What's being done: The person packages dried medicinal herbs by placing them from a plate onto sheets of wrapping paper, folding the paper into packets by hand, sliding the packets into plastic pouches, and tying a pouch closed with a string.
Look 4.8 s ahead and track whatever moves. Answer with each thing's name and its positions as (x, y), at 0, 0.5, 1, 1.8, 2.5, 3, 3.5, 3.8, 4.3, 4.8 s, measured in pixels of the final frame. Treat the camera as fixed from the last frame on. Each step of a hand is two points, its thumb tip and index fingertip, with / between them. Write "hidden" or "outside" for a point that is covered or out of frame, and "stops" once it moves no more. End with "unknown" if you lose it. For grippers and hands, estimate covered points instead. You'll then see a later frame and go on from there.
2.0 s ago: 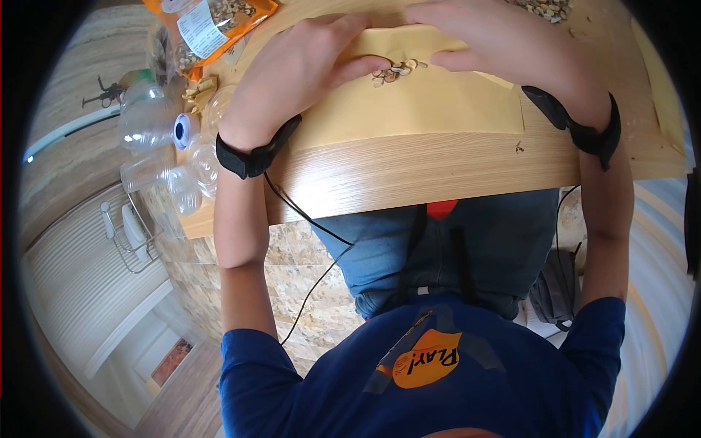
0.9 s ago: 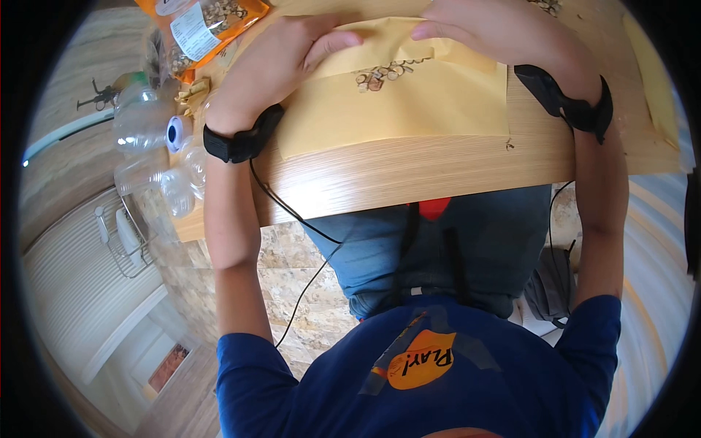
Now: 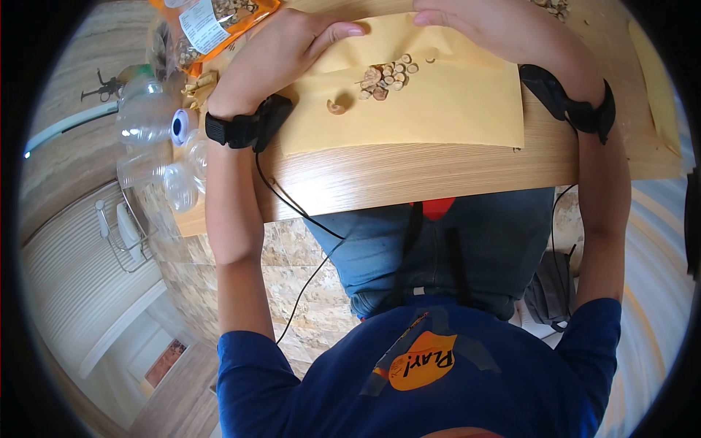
yellow wrapping paper sheet: (400, 90) (392, 86) (370, 82) (354, 65) (354, 65) (354, 65) (354, 65) (354, 65) (354, 65) (368, 59)
small pile of dried herb slices: (386, 78) (377, 79) (362, 82) (355, 82) (359, 54) (367, 35) (363, 25) (361, 22) (362, 17) (376, 15)
left hand: (356, 33)/(350, 29) (337, 24)/(322, 18) (283, 37)/(278, 5) (337, 101)/(321, 78) (354, 82)/(335, 48) (336, 87)/(332, 69) (347, 89)/(348, 52) (341, 78)/(337, 33) (332, 72)/(330, 41) (298, 23)/outside
right hand: (421, 17)/(427, 25) (416, 25)/(444, 25) (406, 30)/outside (433, 102)/(406, 84) (433, 112)/(397, 93) (422, 94)/(395, 73) (425, 86)/(393, 67) (420, 72)/(389, 53) (426, 48)/(411, 38) outside

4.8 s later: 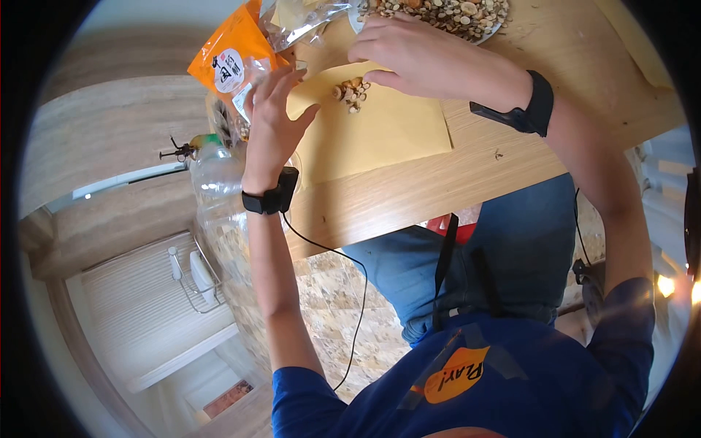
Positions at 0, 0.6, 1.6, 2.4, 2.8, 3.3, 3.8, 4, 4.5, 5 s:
yellow wrapping paper sheet: (367, 120) (377, 131) (381, 134) (381, 144) (389, 142) (381, 139) (366, 128) (356, 116) (349, 105) (330, 91)
left hand: (313, 105)/(300, 70) (332, 112)/(331, 101) (360, 134)/(362, 112) (370, 146)/(364, 119) (378, 148)/(369, 124) (360, 150)/(344, 135) (332, 140)/(317, 141) (329, 131)/(314, 142) (316, 100)/(335, 91) (295, 85)/(314, 75)
right hand: (376, 68)/(367, 59) (407, 96)/(418, 90) (406, 97)/(394, 97) (412, 136)/(415, 118) (418, 134)/(405, 110) (410, 124)/(406, 106) (395, 110)/(397, 93) (391, 95)/(393, 78) (364, 69)/(372, 70) (372, 113)/(361, 114)

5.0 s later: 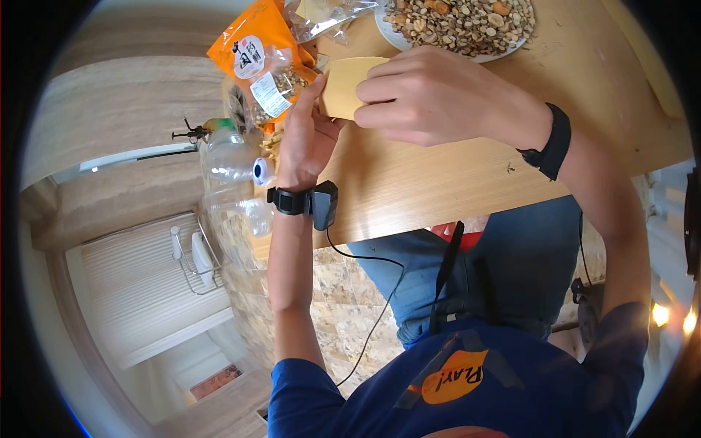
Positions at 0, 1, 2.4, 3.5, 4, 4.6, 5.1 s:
yellow wrapping paper sheet: (350, 88) (356, 118) (370, 114) (419, 150) (425, 180) (417, 198) (408, 182)
left hand: (317, 79)/(336, 70) (323, 136)/(379, 136) (377, 150)/(400, 144) (408, 145)/(435, 136) (394, 145)/(430, 136) (357, 152)/(406, 134) (355, 153)/(377, 134)
right hand: (393, 116)/(382, 115) (393, 53)/(386, 48) (373, 37)/(375, 33) (391, 121)/(385, 102) (407, 123)/(366, 136) (402, 180)/(379, 150) (411, 147)/(380, 164)

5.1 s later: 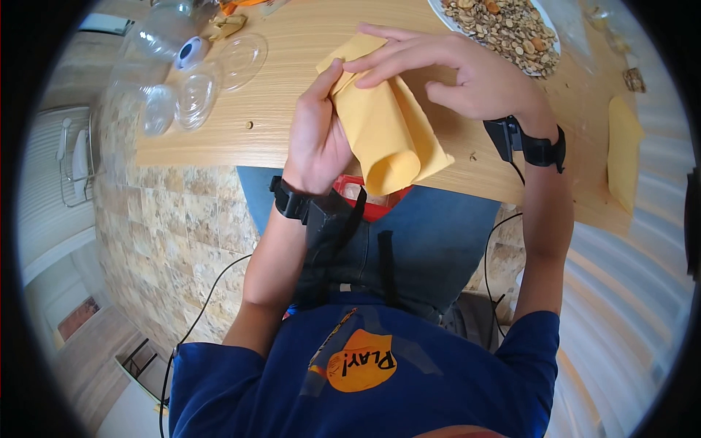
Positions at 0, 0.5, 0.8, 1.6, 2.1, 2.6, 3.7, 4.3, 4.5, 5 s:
yellow wrapping paper sheet: (381, 118) (393, 89) (383, 42) (397, 60) (429, 8) outside (399, 16) (411, 17) (411, 9) (362, 9)
clear printed plastic pouch: (574, 38) (574, 38) (574, 38) (574, 38) (574, 38) (574, 38) (574, 38) (574, 38) outside (381, 107)
left hand: (332, 63)/(373, 56) (329, 48)/(374, 40) (348, 48)/(368, 30) (403, 69)/(406, 44) outside outside outside/(432, 2) outside/(436, 10) outside outside
right hand: (412, 86)/(369, 83) (398, 103)/(374, 90) (378, 70)/(378, 16) (388, 31)/(395, 23) outside outside outside (585, 42)/(584, 39) (594, 13)/(595, 13) (416, 172)/(412, 134)

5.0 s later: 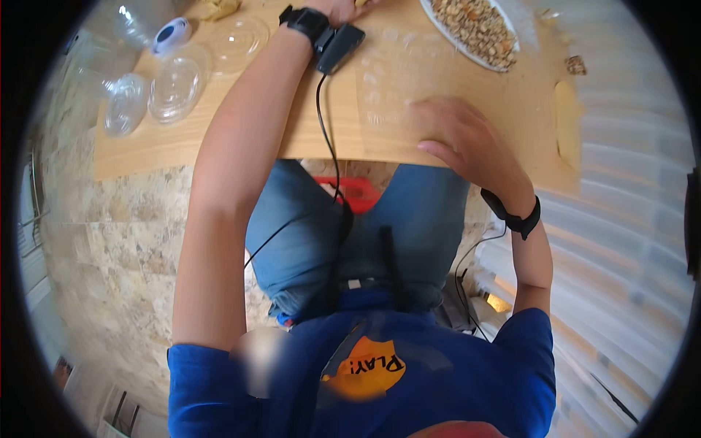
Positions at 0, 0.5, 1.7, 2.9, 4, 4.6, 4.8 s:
yellow wrapping paper sheet: (367, 3) (406, 26) (411, 18) (414, 23) stops
left hand: outside (425, 5)/(426, 19) (425, 21)/(418, 31) (429, 30)/(420, 36) (430, 27)/(408, 37) stops
right hand: (428, 147)/(423, 115) (383, 181)/(380, 160) (374, 160)/(381, 155) stops

